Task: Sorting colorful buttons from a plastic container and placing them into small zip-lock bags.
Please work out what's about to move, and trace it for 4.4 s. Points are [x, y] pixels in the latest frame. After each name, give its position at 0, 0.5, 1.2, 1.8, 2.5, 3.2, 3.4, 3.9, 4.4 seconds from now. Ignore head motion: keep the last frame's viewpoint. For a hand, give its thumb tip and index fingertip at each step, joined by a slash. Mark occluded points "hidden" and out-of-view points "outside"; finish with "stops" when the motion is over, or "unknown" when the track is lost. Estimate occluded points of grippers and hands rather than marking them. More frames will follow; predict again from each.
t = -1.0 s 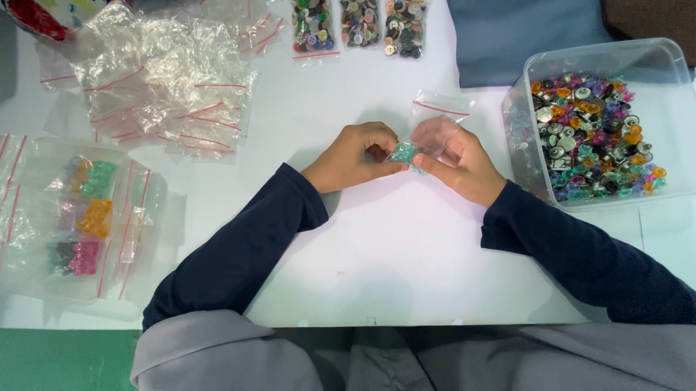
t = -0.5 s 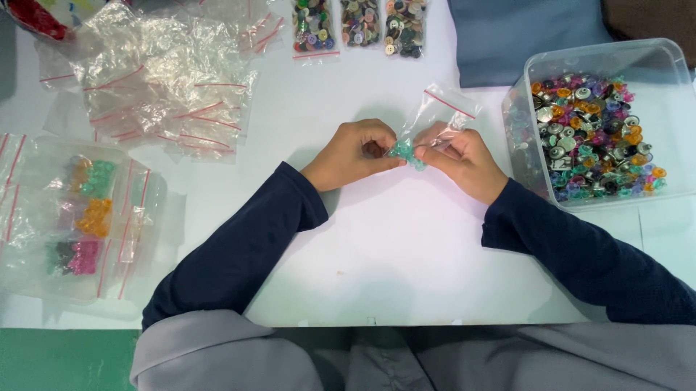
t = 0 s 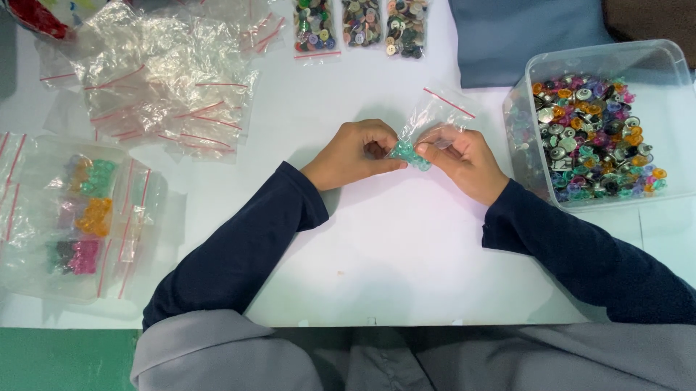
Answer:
small zip-lock bag of teal buttons: [430, 130] [430, 130] [428, 125] [430, 126] [414, 122] [398, 162] [400, 165] [407, 170] [407, 176]
left hand: [402, 162]/[398, 153] [403, 164]/[401, 150] [405, 160]/[400, 154] [404, 161]/[391, 157] [398, 145]/[395, 142] [397, 134]/[396, 155] [393, 128]/[395, 158] [398, 139]/[402, 160] [401, 141]/[394, 165]
right hand: [417, 148]/[415, 150] [419, 145]/[413, 147] [421, 154]/[418, 142] [409, 163]/[410, 143] [420, 151]/[418, 139] [426, 136]/[419, 152] [426, 135]/[415, 154] [426, 139]/[423, 162] [422, 142]/[423, 164]

